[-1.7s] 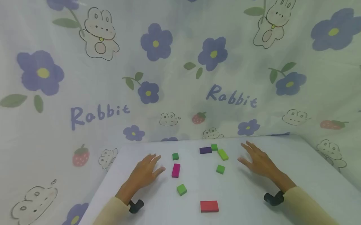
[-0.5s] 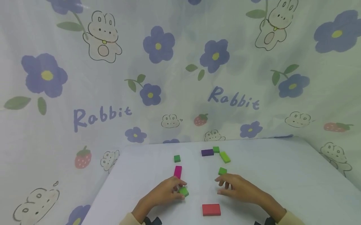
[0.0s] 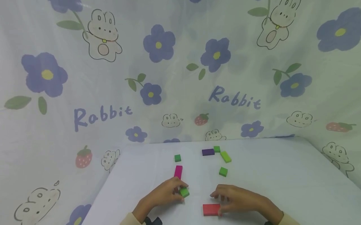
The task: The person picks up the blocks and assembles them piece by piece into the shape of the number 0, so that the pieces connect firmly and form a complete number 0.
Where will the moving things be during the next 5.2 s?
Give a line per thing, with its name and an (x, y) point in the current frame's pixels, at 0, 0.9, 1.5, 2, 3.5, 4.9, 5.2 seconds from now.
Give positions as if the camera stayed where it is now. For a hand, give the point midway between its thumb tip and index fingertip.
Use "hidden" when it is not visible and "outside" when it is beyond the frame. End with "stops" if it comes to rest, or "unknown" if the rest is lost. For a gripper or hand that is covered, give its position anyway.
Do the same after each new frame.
red rectangular block: (212, 210) (207, 191) (204, 191) stops
green square block: (184, 193) (188, 188) stops
green square block: (223, 172) (223, 172) (223, 172) (223, 172) (223, 170) (215, 185) (215, 186)
left hand: (180, 196) (184, 191) stops
right hand: (208, 208) (203, 195) (201, 194) (199, 195) (221, 172) (211, 189) (211, 189)

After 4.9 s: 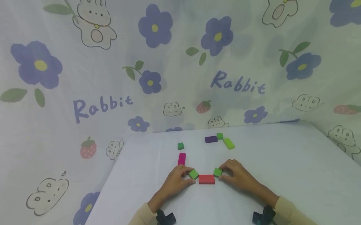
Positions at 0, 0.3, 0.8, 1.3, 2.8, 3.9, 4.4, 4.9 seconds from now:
lime rectangular block: (229, 143) (229, 143) (229, 143) (229, 143) (223, 156) (217, 161) stops
left hand: (189, 178) (189, 178) (189, 178) (189, 178) (188, 178) (188, 177) (188, 177) (171, 158)
right hand: (214, 176) (214, 176) (218, 163) (227, 142) (219, 156) (214, 161) (213, 163) (214, 159)

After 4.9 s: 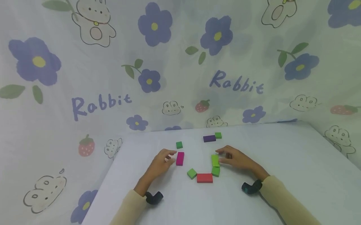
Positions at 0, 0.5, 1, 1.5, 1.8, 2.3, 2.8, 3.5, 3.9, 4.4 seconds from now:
magenta rectangular block: (180, 159) (180, 159) (180, 159) (181, 158) (184, 161) (187, 163) stops
left hand: (170, 157) (173, 158) (173, 159) (173, 159) (177, 161) (180, 164) (180, 164) (181, 164) (178, 158) (168, 146)

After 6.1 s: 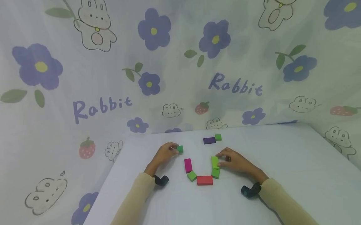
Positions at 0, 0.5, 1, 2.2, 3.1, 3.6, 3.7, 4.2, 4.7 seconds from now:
dark green square block: (180, 149) (185, 152) (187, 155) stops
left hand: (172, 150) (177, 153) (179, 155) (181, 156) (184, 166) stops
right hand: (211, 163) (211, 163) (211, 163) (211, 163) (212, 158) (215, 141) (215, 138) (216, 138) (221, 141)

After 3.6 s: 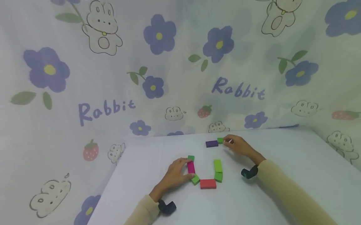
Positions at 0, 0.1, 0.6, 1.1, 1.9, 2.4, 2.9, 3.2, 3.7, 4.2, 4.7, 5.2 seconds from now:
green square block: (221, 141) (220, 141) (222, 141) (227, 142) (215, 154) stops
right hand: (218, 144) (218, 141) (218, 141) (224, 143) (213, 154) stops

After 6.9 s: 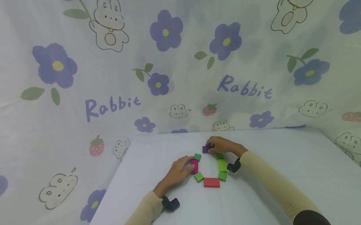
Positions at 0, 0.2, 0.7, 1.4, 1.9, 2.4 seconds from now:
right hand: (202, 151) (201, 153) (201, 154) (201, 154) (211, 148) (225, 149)

